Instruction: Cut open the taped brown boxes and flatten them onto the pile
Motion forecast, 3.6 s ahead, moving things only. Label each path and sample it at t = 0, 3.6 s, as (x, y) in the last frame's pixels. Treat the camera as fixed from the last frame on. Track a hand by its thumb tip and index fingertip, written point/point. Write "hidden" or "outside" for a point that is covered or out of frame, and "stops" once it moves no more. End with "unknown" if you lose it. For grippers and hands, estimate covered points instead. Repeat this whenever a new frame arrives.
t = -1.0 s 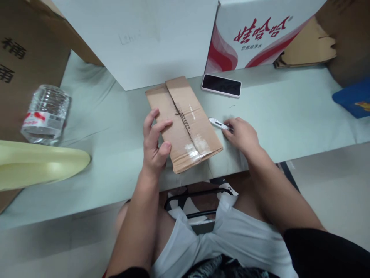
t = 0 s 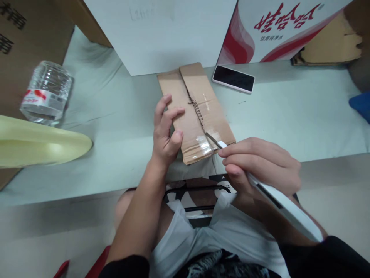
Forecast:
taped brown cardboard box: (195, 113) (201, 165)
left hand: (182, 135)/(184, 112) (146, 139)/(170, 118)
right hand: (220, 165)/(222, 173) (254, 117)/(246, 106)

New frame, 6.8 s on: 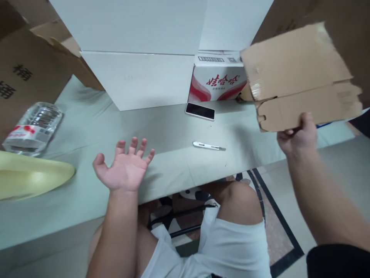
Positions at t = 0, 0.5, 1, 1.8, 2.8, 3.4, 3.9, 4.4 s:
taped brown cardboard box: hidden (290, 66) (253, 90) stops
taped brown box with torn flap: (72, 58) (72, 58) (72, 58) (67, 64) (141, 152) (157, 143) (161, 139) (162, 145)
left hand: (97, 151)/(121, 145) (126, 143)/(140, 145) (114, 144)/(132, 144) (86, 149)/(90, 152) unknown

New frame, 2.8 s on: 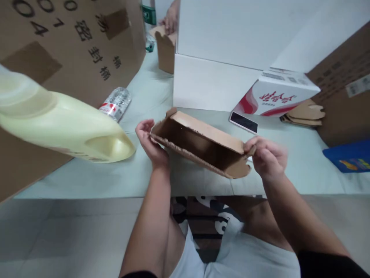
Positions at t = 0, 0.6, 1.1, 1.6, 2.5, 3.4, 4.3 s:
taped brown box with torn flap: (201, 145) (234, 140) (229, 138) (228, 144) (238, 123) (238, 145) (231, 146)
white utility knife: (272, 154) (272, 154) (272, 154) (272, 154) (272, 154) (272, 154) (313, 156)
right hand: (256, 148)/(252, 159) (274, 165)/(267, 163) (253, 154)/(268, 137) (259, 160)/(249, 146) (257, 167)/(243, 144) (250, 169)/(238, 160) (310, 156)/(321, 149)

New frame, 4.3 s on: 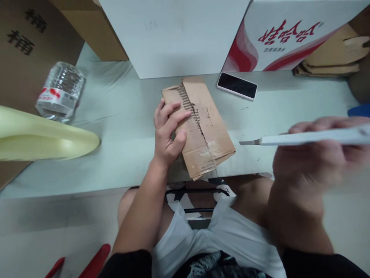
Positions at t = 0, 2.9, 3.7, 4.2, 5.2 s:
taped brown box with torn flap: (198, 127) (197, 126) (198, 126) (198, 126) (209, 127)
white utility knife: (309, 138) hidden (267, 146) (267, 146) hidden
left hand: (185, 131)/(190, 114) (184, 133)/(187, 113) (183, 133)/(185, 119) (183, 135)/(187, 118) (193, 138)/(197, 119)

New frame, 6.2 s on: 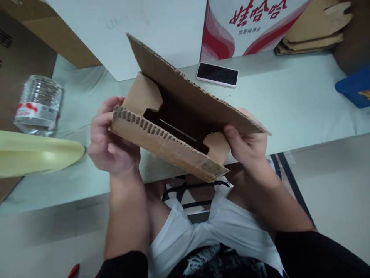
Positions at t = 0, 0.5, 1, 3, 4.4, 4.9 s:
taped brown box with torn flap: (182, 120) (184, 130) (174, 133) (165, 122) (216, 178) (211, 184)
left hand: (106, 138)/(129, 116) (115, 132)/(125, 148) (147, 151)/(128, 120) unknown
right hand: (224, 129)/(216, 121) (232, 122)/(228, 110) (210, 133)/(215, 101) (229, 118)/(218, 110) (253, 110)/(233, 92) (249, 115)/(232, 97)

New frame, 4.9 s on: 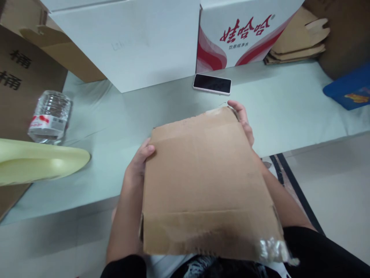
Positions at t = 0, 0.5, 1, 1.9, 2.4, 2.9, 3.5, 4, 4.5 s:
taped brown box with torn flap: (208, 185) (167, 177) (163, 173) (174, 123) (244, 60) outside stops
open brown cardboard box: (66, 48) (66, 48) (66, 48) (66, 48) (66, 48) (66, 48) (66, 48) outside (118, 164)
left hand: (149, 144)/(158, 138) (111, 141)/(120, 141) (105, 150)/(114, 134) (97, 125)/(112, 122) (108, 126)/(123, 121) (113, 118)/(126, 117) (105, 136)/(102, 135) (82, 135)/(82, 137) (59, 134)/(77, 128)
right hand: (238, 121)/(224, 104) (208, 126)/(212, 113) (202, 130)/(206, 117) (233, 123)/(230, 123) unknown

